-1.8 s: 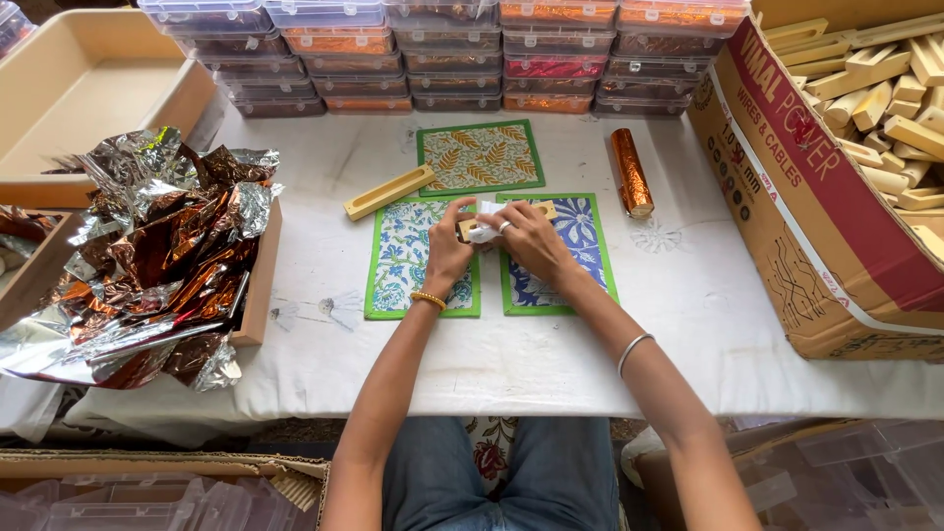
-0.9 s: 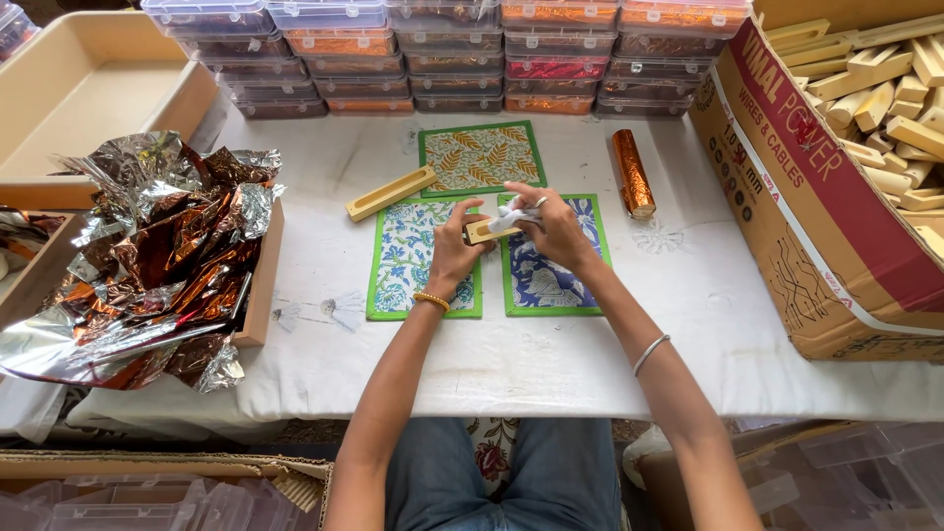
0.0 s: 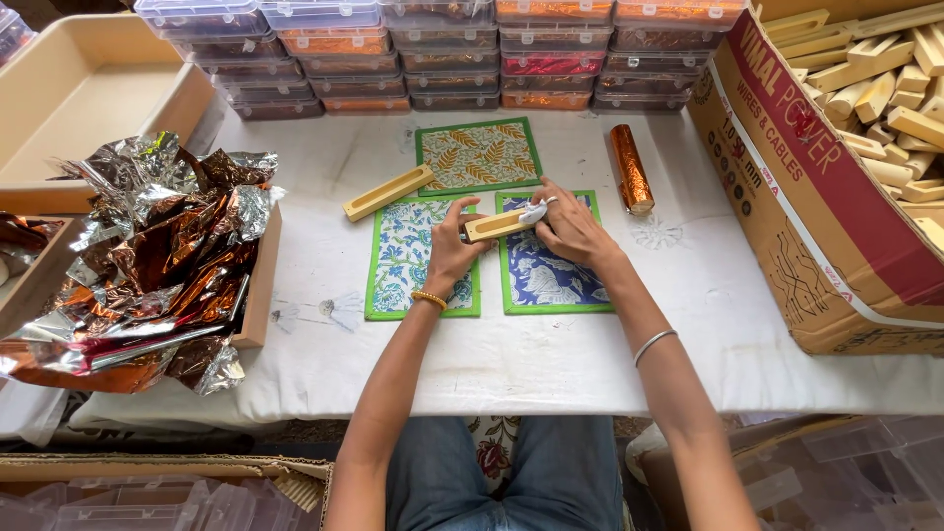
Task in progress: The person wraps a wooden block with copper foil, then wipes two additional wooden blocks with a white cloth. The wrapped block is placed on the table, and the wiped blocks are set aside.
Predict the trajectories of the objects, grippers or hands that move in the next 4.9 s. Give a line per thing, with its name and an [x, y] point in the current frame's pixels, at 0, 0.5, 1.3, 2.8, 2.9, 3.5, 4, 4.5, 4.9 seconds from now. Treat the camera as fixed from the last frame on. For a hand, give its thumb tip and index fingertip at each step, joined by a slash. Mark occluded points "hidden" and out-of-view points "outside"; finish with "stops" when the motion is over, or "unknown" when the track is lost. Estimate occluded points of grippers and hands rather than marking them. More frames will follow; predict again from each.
white cloth: [534, 212] [504, 226] [497, 227] [529, 209] [515, 212] [534, 206] [493, 225] [493, 219] [533, 203]
right hand: [546, 222]/[539, 202] [507, 224]/[496, 220] [502, 231]/[490, 212] [545, 205]/[534, 203] [531, 211]/[520, 210] [548, 205]/[539, 204] [510, 225]/[497, 218] [517, 219]/[502, 211] [546, 207]/[533, 204]

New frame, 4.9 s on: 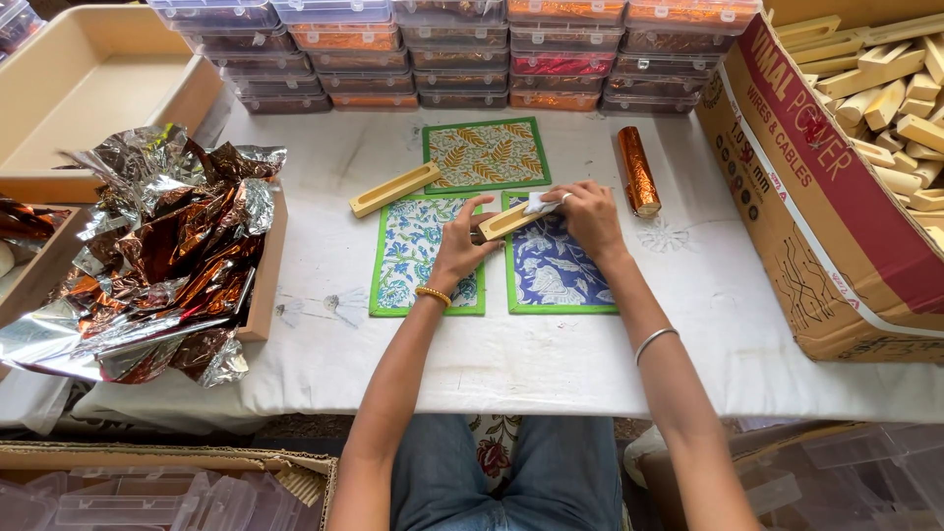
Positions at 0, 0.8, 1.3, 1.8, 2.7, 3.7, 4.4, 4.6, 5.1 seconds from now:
grooved wooden block: [521, 215] [522, 215] [521, 215] [520, 214] [487, 195] [552, 155] [498, 216] stops
grooved wooden block: [395, 187] [395, 187] [395, 187] [395, 187] [395, 187] [430, 176] [492, 228] stops
white cloth: [541, 202] [543, 200] [534, 201] [532, 199] [610, 186] stops
left hand: [503, 245]/[492, 198] [504, 245]/[495, 200] [503, 244]/[491, 199] [503, 243]/[491, 197] [460, 197]/[454, 194] [409, 198]/[396, 183] [459, 242]/[445, 188] [463, 245]/[449, 185] [457, 234]/[451, 207]
right hand: [554, 206]/[541, 203] [558, 202]/[545, 198] [545, 206]/[531, 202] [549, 205]/[535, 196] [587, 187]/[594, 159] [545, 185]/[564, 168] [511, 237]/[507, 205] [509, 240]/[503, 210] [512, 233]/[514, 200]

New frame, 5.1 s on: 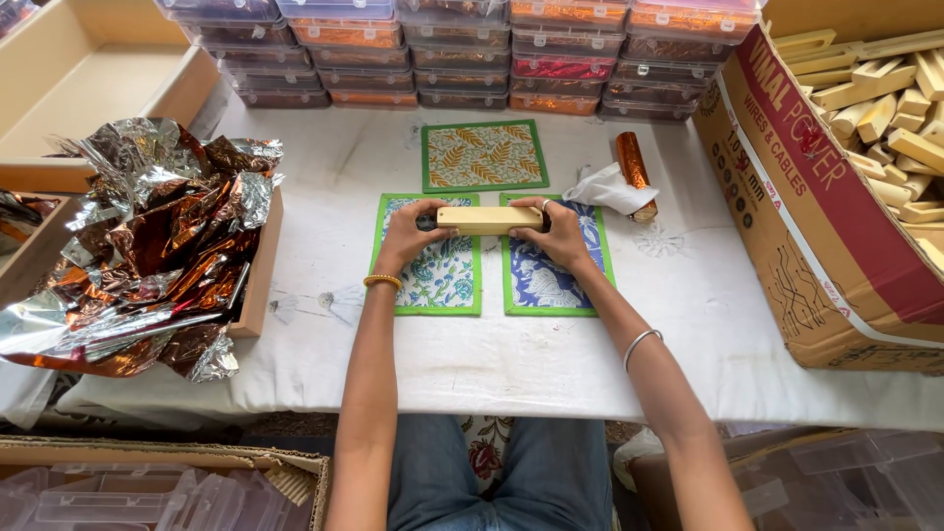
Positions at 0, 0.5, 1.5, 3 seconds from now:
grooved wooden block: [490, 217] [491, 215] [503, 200] [494, 184]
grooved wooden block: [491, 230] [491, 230] [500, 213] [493, 196]
crumpled copper foil sheet: hidden hidden [175, 159] [148, 151]
left hand: [455, 234]/[449, 207] [456, 232]/[450, 206] [152, 133]/[155, 129] [142, 177]/[136, 159]
right hand: [510, 234]/[513, 201] [512, 235]/[515, 202] [520, 221]/[531, 193] [176, 164]/[159, 126]

